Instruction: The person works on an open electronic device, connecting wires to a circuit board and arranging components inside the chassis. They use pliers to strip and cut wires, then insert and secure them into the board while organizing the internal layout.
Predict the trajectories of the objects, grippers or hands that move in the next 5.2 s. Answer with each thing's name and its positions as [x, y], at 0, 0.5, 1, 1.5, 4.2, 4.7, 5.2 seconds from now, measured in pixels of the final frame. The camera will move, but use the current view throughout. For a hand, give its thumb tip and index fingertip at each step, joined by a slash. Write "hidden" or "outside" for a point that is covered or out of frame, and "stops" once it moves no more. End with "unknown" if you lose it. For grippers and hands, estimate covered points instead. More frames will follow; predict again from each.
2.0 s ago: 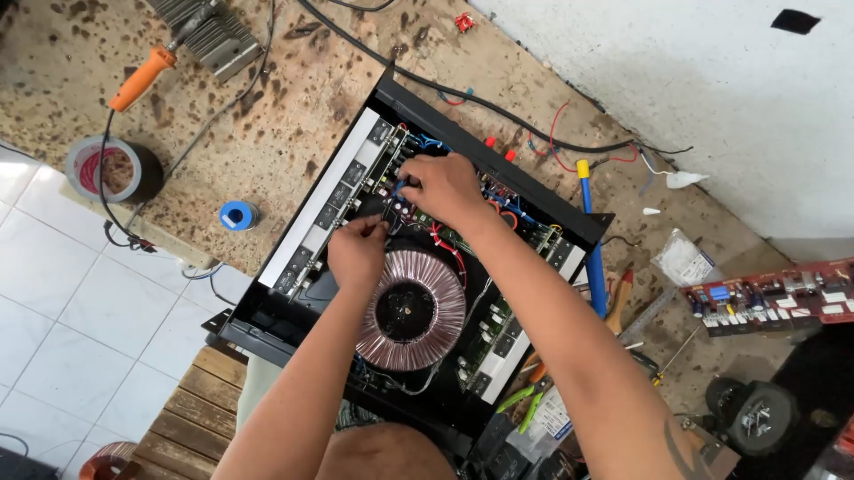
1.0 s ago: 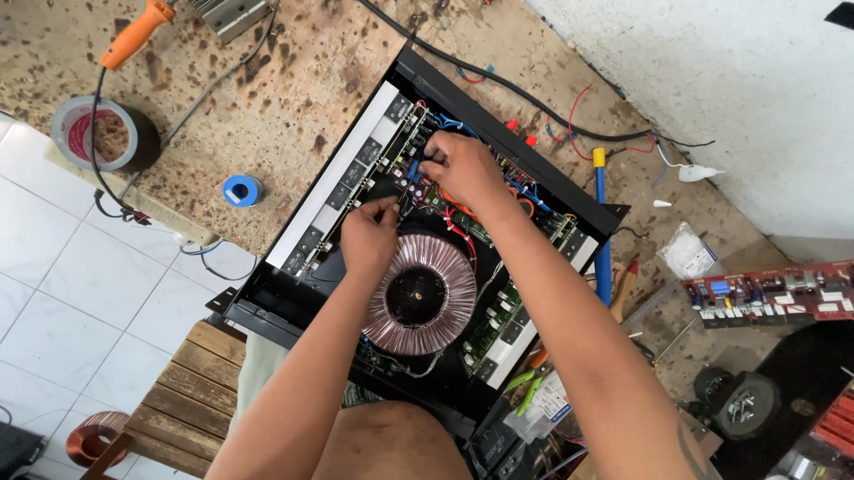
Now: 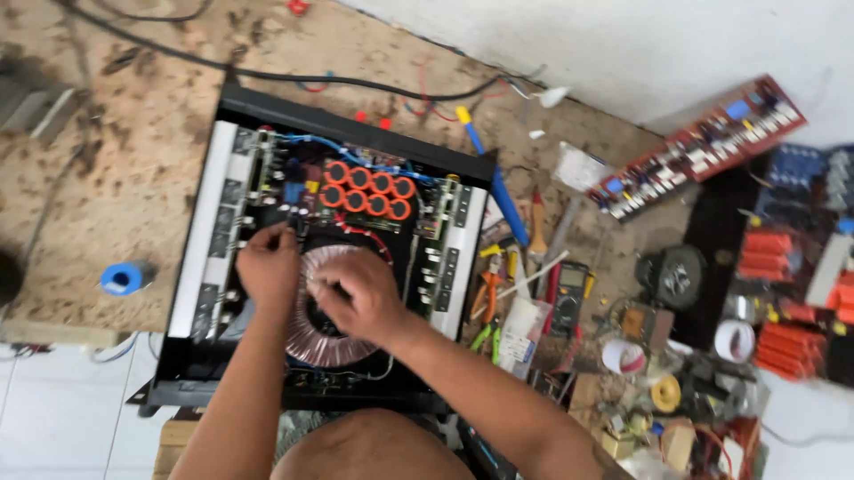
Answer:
left hand: [287, 232]/[285, 228] [278, 269]/[284, 257] [156, 434]/[169, 419] [168, 439]/[184, 425] unknown
right hand: [310, 284]/[311, 276] [554, 334]/[549, 328] [512, 391]/[502, 390] [514, 388]/[504, 387] [575, 82]/[567, 87] [560, 78]/[554, 89] [548, 86]/[560, 88]

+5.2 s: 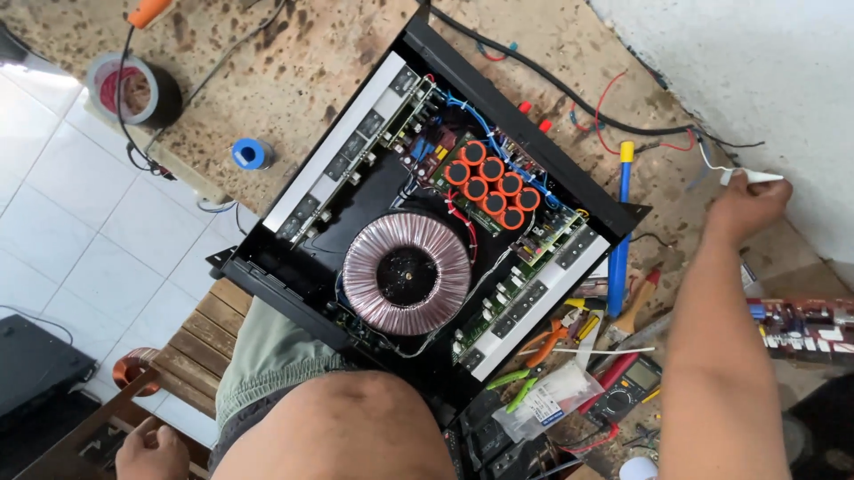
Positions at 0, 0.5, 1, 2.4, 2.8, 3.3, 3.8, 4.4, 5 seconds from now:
clear bag of zip ties: [550, 400] [550, 400] [550, 400] [569, 406] [567, 400] [574, 393] [576, 387] [575, 391] [573, 395]
left hand: [160, 428]/[153, 425] [152, 366]/[173, 360] [157, 330]/[180, 307] [557, 429]/[542, 426] [555, 429]/[543, 423] [554, 429]/[549, 431] [557, 430]/[549, 419] stops
right hand: [741, 170]/[756, 179] [735, 273]/[749, 269] [523, 459]/[524, 454] [557, 473]/[559, 469] [570, 476]/[564, 457] [558, 433]/[553, 425] [557, 422]/[552, 423] [560, 429]/[556, 431] [558, 445]/[553, 445]

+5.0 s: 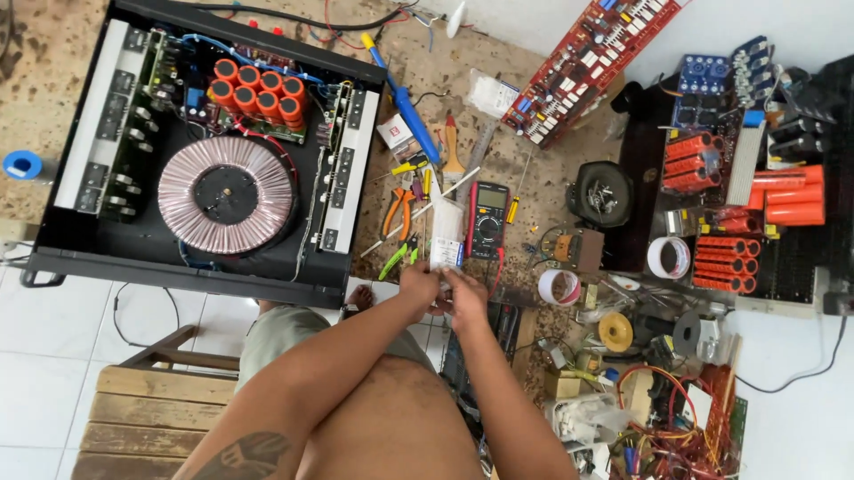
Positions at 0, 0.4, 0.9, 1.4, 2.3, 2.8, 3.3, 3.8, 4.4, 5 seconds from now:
clear bag of zip ties: [446, 240] [448, 241] [441, 239] [442, 238] [439, 234] [432, 230] stops
white zip tie: hidden hidden hidden hidden hidden [465, 276] [480, 286] [498, 310] [421, 307] [308, 283]
white zip tie: hidden hidden hidden hidden hidden hidden [482, 287] [500, 310] [400, 253] [94, 222]
left hand: [439, 270]/[439, 271] [440, 268]/[443, 273] [438, 265]/[437, 271] [429, 263]/[427, 267] [420, 258]/[417, 264] [431, 259]/[421, 258] [417, 261]/[414, 265] [427, 267]/[406, 254] [411, 275]/[421, 272] [134, 228]/[155, 219]
right hand: [442, 269]/[443, 277] [440, 268]/[440, 274] [448, 270]/[446, 272] [447, 270]/[445, 278] [451, 271]/[449, 277] [469, 282]/[459, 284] [491, 300]/[488, 295] [517, 321]/[513, 320] [426, 301]/[419, 287] [337, 287]/[336, 276]

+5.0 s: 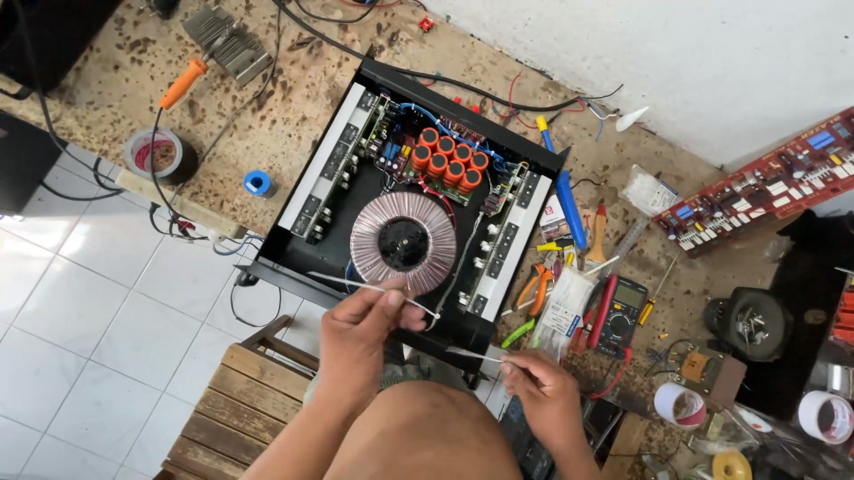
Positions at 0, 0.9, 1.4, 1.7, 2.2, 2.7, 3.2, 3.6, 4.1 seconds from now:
white zip tie: [479, 356] [423, 183] [400, 177] [401, 178] [387, 185] [390, 168] [386, 162] [384, 164] [386, 173]
white zip tie: [374, 288] [385, 244] stops
right hand: [509, 370]/[504, 355] [439, 197]/[440, 194] [425, 194]/[418, 185] [423, 190]/[417, 184] [399, 174]/[396, 177] [401, 171]/[395, 165] [388, 170]/[391, 152] stops

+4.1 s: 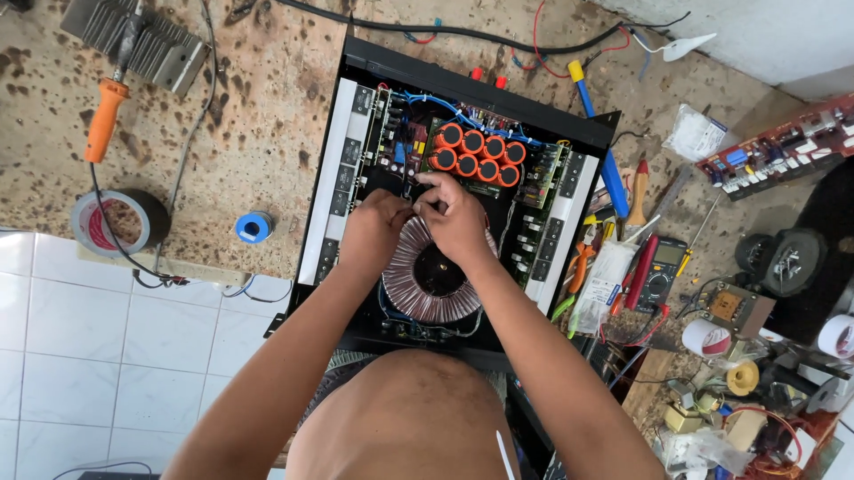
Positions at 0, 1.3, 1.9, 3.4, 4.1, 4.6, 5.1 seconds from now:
white zip tie: [506, 456] [506, 456] [506, 456] [506, 456] [532, 377] [549, 324] [440, 192]
left hand: [409, 211]/[409, 205] [401, 207]/[398, 219] [403, 207]/[398, 220] [407, 204]/[399, 199] [398, 189]/[392, 189] [405, 184]/[401, 178] [399, 183]/[407, 184]
right hand: [419, 207]/[414, 181] [426, 233]/[433, 216] [411, 246]/[425, 227] [474, 210]/[466, 208] unknown

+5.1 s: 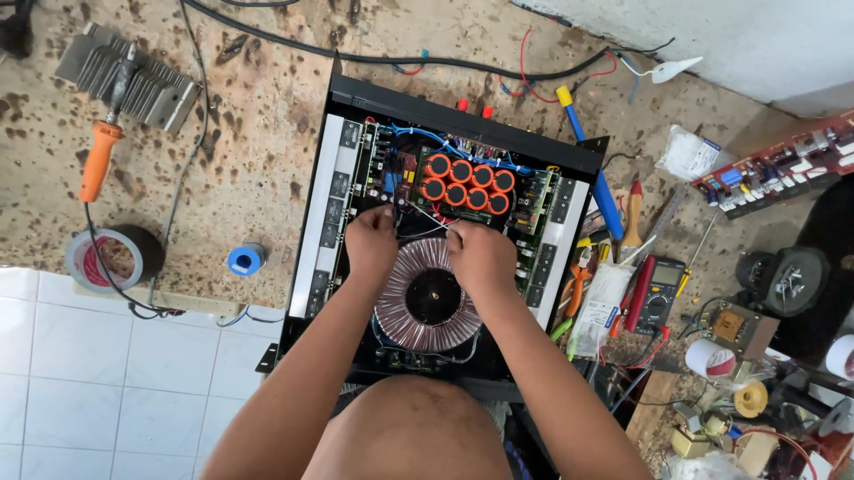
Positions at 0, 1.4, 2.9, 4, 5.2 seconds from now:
white zip tie: [432, 219] [418, 219] [410, 210] stops
right hand: [453, 239]/[450, 233] [431, 238]/[429, 234] [424, 222]/[426, 220] [421, 179]/[397, 164] [405, 167]/[416, 174]

